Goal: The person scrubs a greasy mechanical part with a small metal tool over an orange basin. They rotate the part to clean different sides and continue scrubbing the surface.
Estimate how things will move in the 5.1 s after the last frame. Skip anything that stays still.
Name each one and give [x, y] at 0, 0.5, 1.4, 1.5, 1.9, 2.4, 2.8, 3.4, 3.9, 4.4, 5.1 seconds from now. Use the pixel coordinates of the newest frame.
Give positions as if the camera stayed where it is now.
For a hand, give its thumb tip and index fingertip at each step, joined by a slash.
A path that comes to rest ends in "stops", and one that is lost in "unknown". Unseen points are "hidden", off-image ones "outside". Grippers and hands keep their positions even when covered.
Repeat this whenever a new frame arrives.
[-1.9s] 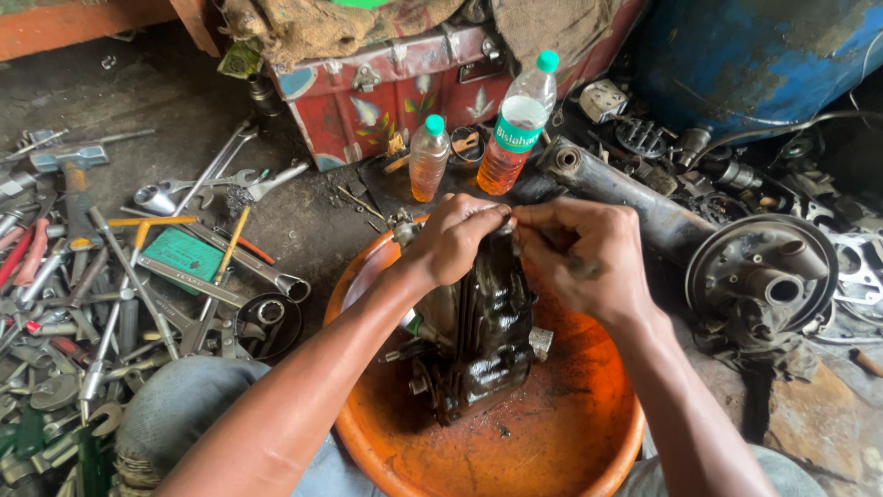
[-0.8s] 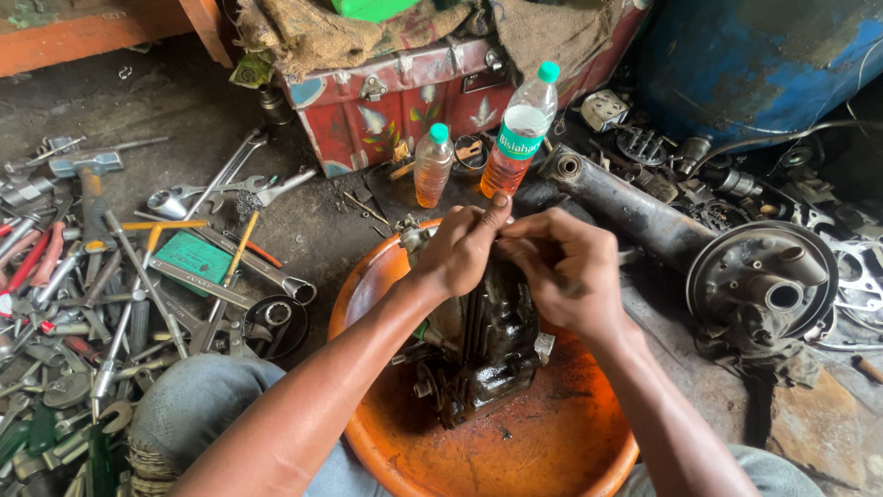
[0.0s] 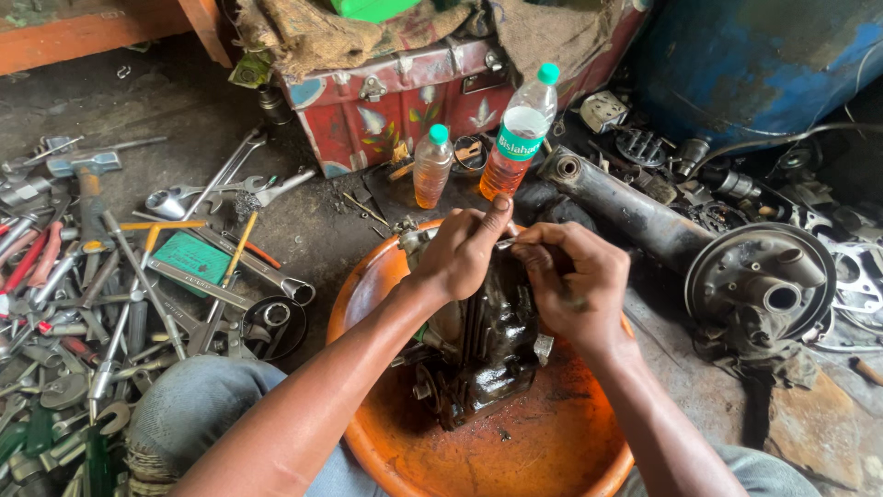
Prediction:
greasy metal engine casing: [477, 331] [470, 330] [475, 324] [474, 325] [480, 328] [492, 322] [497, 325] [494, 325] [490, 322] [504, 327] [509, 325]
small flat metal scrubbing tool: [535, 251] [544, 319] [552, 389] [564, 372] [559, 328] [549, 230] [557, 275] [561, 286] [544, 273] [547, 245] [576, 270]
left hand: [505, 199]/[510, 247] [497, 252]/[496, 258] [496, 241]/[488, 250] [500, 244]/[489, 251] [495, 274]/[507, 245] [507, 190]/[523, 206] [530, 191]/[562, 237] [531, 197]/[542, 207] [518, 183]/[554, 226] [527, 166]/[577, 227] [534, 176]/[551, 176]
right hand: [528, 239]/[530, 232] [506, 312]/[513, 302] [547, 383]/[546, 346] [548, 355]/[553, 353] [515, 311]/[513, 311] [530, 249]/[532, 238] [536, 274]/[537, 256] [540, 291]/[540, 270] [528, 279]/[525, 257] [531, 255]/[538, 247] [549, 279]/[555, 261]

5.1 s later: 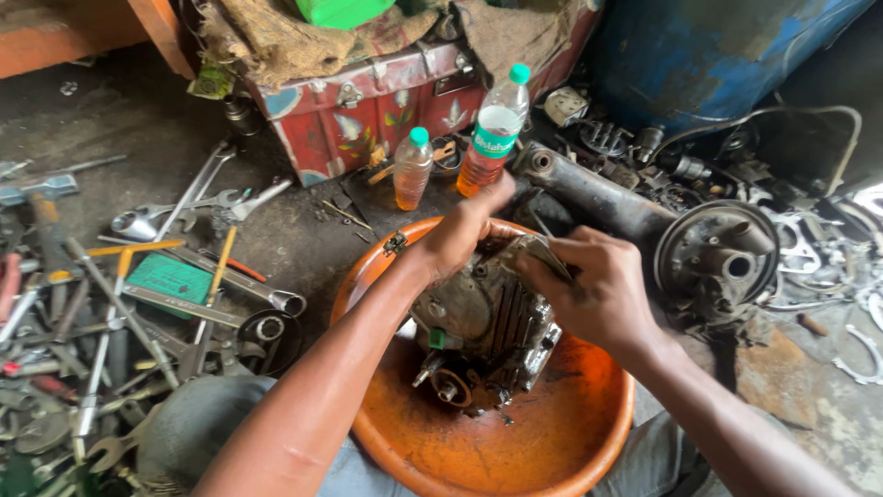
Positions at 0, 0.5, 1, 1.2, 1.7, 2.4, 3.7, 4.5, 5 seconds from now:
greasy metal engine casing: [484, 316] [464, 314] [459, 319] [460, 320] [461, 322] [465, 323] [452, 321] stops
small flat metal scrubbing tool: [544, 257] [568, 259] [543, 260] [540, 254] [514, 261] [526, 232] [509, 263] [499, 257] [503, 256]
left hand: [496, 173]/[510, 172] [465, 236]/[501, 228] [462, 245]/[496, 237] [483, 281]/[512, 243] [486, 293]/[507, 242] [500, 297]/[494, 220] [456, 197]/[464, 256] [471, 214]/[453, 255] [461, 215]/[449, 250]
right hand: [520, 267]/[524, 251] [563, 247]/[554, 246] [539, 251]/[530, 247] [533, 246]/[524, 245] [509, 269]/[506, 253] [510, 233]/[515, 233] [524, 269]/[500, 247] [515, 266]/[498, 247] [534, 273]/[504, 235]

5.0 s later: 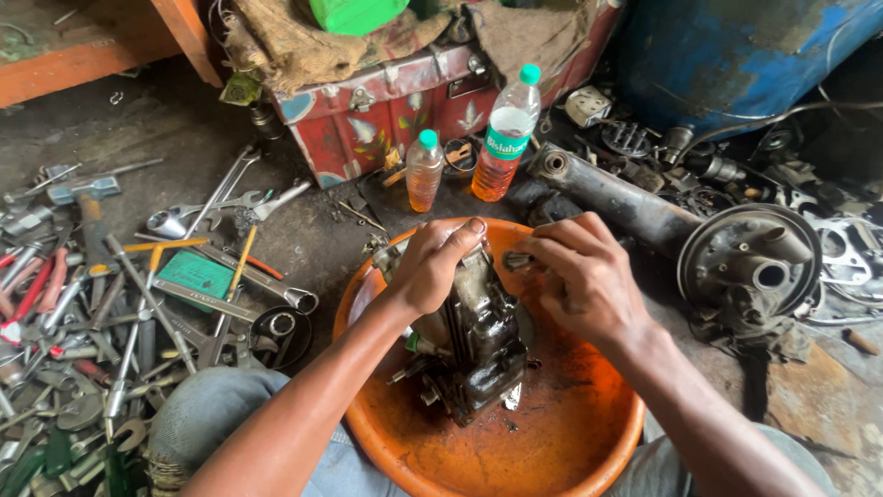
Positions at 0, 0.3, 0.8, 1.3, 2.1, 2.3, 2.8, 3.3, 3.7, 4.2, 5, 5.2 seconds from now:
small flat metal scrubbing tool: [520, 260] [503, 264] [501, 267] [514, 262] [505, 240] [506, 262] [521, 285] [541, 303] [538, 313] [525, 313] [523, 304] [523, 301]
left hand: [478, 218]/[467, 253] [474, 226]/[478, 249] [472, 214]/[465, 255] [494, 214]/[465, 255] [468, 220]/[478, 245] [458, 216]/[445, 257] [490, 204]/[471, 252] [512, 199]/[491, 254] [523, 203]/[500, 254] [507, 185]/[488, 240] [491, 186]/[483, 236] [495, 188]/[483, 240]
right hand: [553, 278]/[521, 239] [526, 277]/[502, 242] [516, 275]/[501, 247] [529, 274]/[511, 244] [492, 247]/[496, 237] [500, 268]/[515, 271] [529, 283]/[530, 267] [542, 310]/[543, 293] [563, 338]/[539, 296] [548, 330]/[519, 299] [520, 295]/[527, 282] [520, 287]/[521, 273]

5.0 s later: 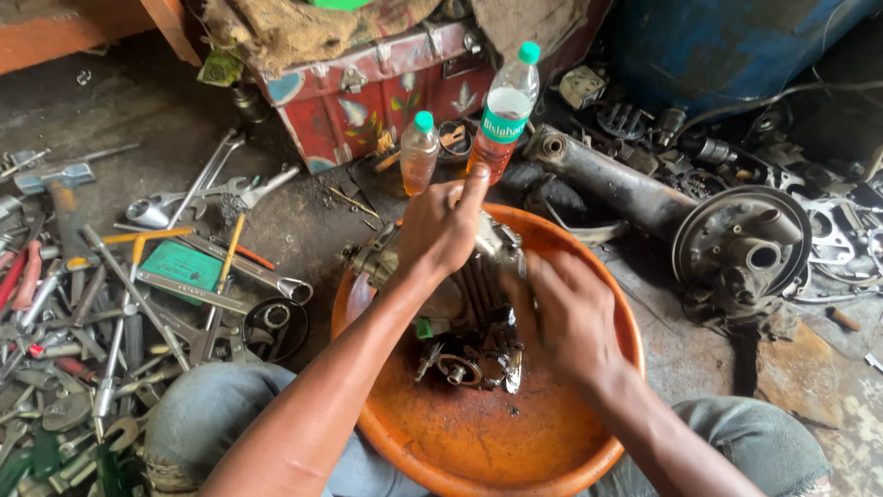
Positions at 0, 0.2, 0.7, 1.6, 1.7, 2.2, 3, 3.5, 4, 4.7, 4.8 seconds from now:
small flat metal scrubbing tool: [515, 287] [515, 284] [514, 277] [509, 268] [506, 287] [534, 257] [559, 257] [511, 279] [518, 228] [522, 249] [524, 265]
left hand: [481, 167]/[473, 219] [485, 170]/[473, 224] [478, 172]/[464, 229] [498, 186]/[478, 233] [495, 188]/[473, 237] [464, 194]/[426, 236] [497, 190]/[478, 216] [510, 168]/[501, 213] stops
right hand: [512, 279]/[519, 265] [512, 270]/[513, 256] [513, 282]/[514, 262] [512, 280]/[514, 266] [509, 296]/[507, 278] [530, 262]/[523, 253] [549, 257]/[553, 253] [507, 294]/[522, 290] [520, 240]/[536, 245] [520, 256]/[539, 256] [523, 280]/[545, 275]

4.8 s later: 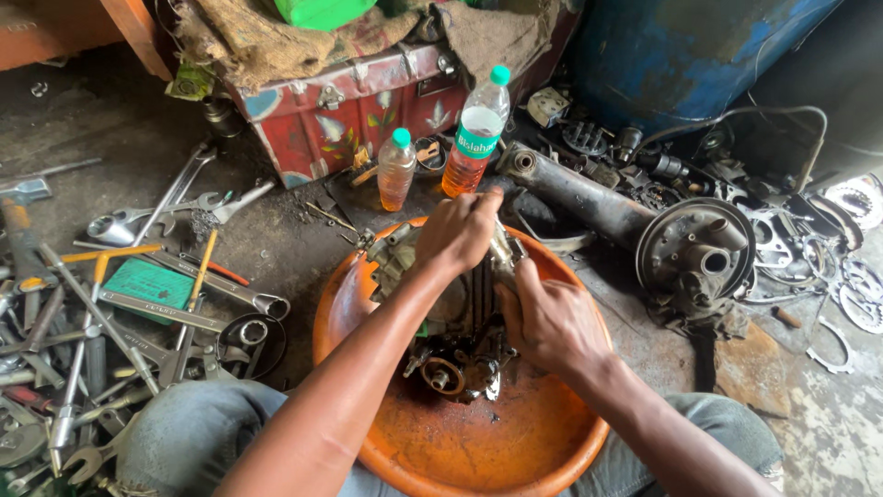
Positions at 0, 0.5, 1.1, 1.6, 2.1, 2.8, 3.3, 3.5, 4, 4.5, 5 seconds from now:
greasy metal engine casing: [453, 306] [450, 307] [446, 317] [445, 312] [445, 315] [442, 314] [441, 313] [435, 313] [446, 312] stops
small flat metal scrubbing tool: [505, 276] [504, 260] [509, 256] [491, 288] [494, 264] [499, 242] [500, 284] [508, 302] [513, 284] [499, 277] [496, 277]
left hand: [492, 185]/[487, 225] [497, 191]/[494, 221] [496, 196]/[492, 231] [489, 190]/[485, 227] [489, 192]/[484, 230] [482, 200]/[476, 232] [465, 199]/[456, 237] [461, 201]/[442, 239] [491, 220]/[473, 242] [502, 223]/[478, 237] [500, 224]/[472, 243]
right hand: [505, 290]/[525, 285] [499, 275]/[513, 262] [502, 261]/[518, 257] [492, 299]/[507, 293] [495, 277]/[507, 276] [488, 251]/[504, 238] [488, 289]/[509, 287] [494, 307]/[513, 297] [490, 290]/[504, 276] [502, 286]/[519, 281] [502, 289]/[517, 286]

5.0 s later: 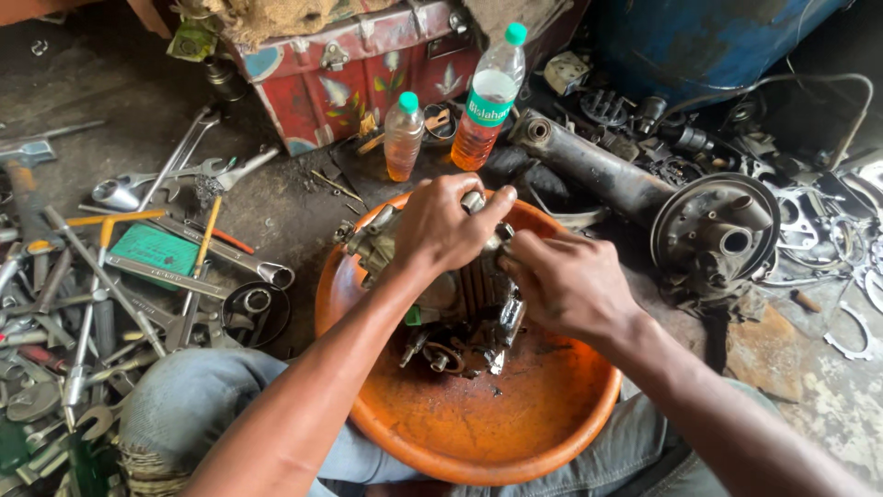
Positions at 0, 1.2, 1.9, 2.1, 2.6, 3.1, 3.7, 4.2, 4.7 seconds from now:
greasy metal engine casing: [451, 287] [447, 291] [475, 277] [471, 282] [486, 296] [465, 292] [464, 289] [461, 291] [469, 292]
small flat metal scrubbing tool: [505, 248] hidden hidden hidden hidden hidden hidden [530, 274] [555, 198]
left hand: [512, 192]/[481, 213] [488, 271]/[462, 181] [540, 259]/[519, 165] [536, 252]/[503, 179] [549, 290]/[541, 200] [532, 267]/[496, 183] [526, 273]/[492, 174] [529, 266]/[493, 179] [533, 269]/[502, 196]
right hand: [511, 262]/[527, 259] [486, 305]/[491, 300] [496, 356]/[489, 318] [509, 350]/[508, 320] [516, 351]/[514, 325] [568, 320]/[569, 315] [495, 245]/[492, 232] [536, 286]/[531, 282] [550, 217]/[550, 222]

